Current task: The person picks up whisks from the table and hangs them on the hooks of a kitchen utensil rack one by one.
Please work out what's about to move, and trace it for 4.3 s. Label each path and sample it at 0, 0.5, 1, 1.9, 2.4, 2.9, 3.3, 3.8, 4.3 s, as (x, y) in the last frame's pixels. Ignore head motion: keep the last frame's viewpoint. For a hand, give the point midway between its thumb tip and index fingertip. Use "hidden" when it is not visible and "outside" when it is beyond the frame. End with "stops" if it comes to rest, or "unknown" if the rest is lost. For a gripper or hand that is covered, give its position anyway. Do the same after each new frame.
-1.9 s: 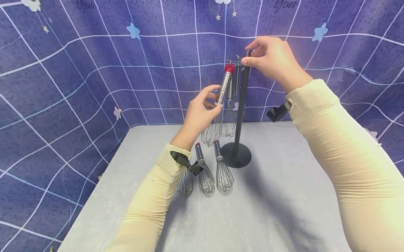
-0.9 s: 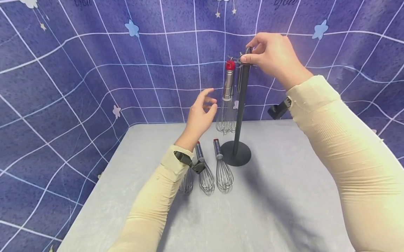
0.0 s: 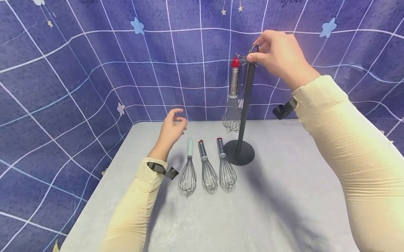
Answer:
whisk with mint green handle: (189, 165) (189, 165) (189, 165) (190, 165) (188, 163) (190, 147) (195, 135) (202, 123) (210, 112)
left hand: (180, 115) (177, 135) (181, 147) (187, 157) (186, 155) (188, 138) (193, 125) (200, 112) (207, 101)

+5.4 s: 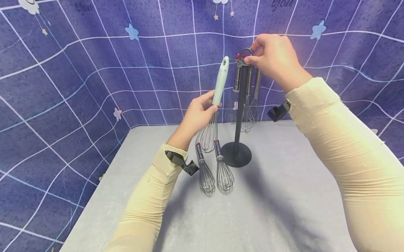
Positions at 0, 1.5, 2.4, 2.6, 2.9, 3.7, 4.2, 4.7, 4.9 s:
whisk with mint green handle: (215, 106) (226, 97) stops
steel whisk with red cap: (204, 168) (204, 168) (204, 168) (204, 168) (203, 167) (199, 163) (196, 140) (199, 122) (200, 115)
left hand: (213, 98) (222, 119) (196, 146) (194, 151) (197, 156) (196, 155) (193, 129) (194, 108) (196, 102)

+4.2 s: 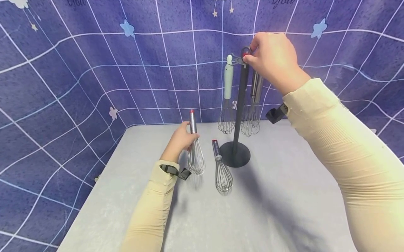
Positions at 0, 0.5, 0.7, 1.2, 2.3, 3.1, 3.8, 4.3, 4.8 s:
steel whisk with red cap: (194, 141) (197, 123) (199, 115) (206, 105) (224, 105) (231, 103) (229, 100) stops
left hand: (191, 129) (192, 108) (195, 101) (203, 91) (222, 94) (227, 116) (221, 136) (214, 155) (217, 161)

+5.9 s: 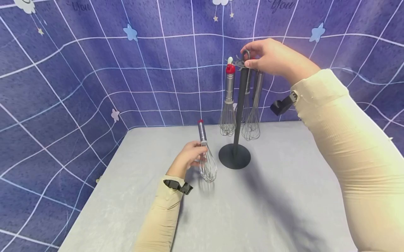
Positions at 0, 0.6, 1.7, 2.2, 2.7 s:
steel whisk with red cap: (205, 150) (204, 128) (227, 111) (230, 112) (233, 109)
left hand: (203, 149) (202, 128) (221, 113) (224, 114) (226, 116)

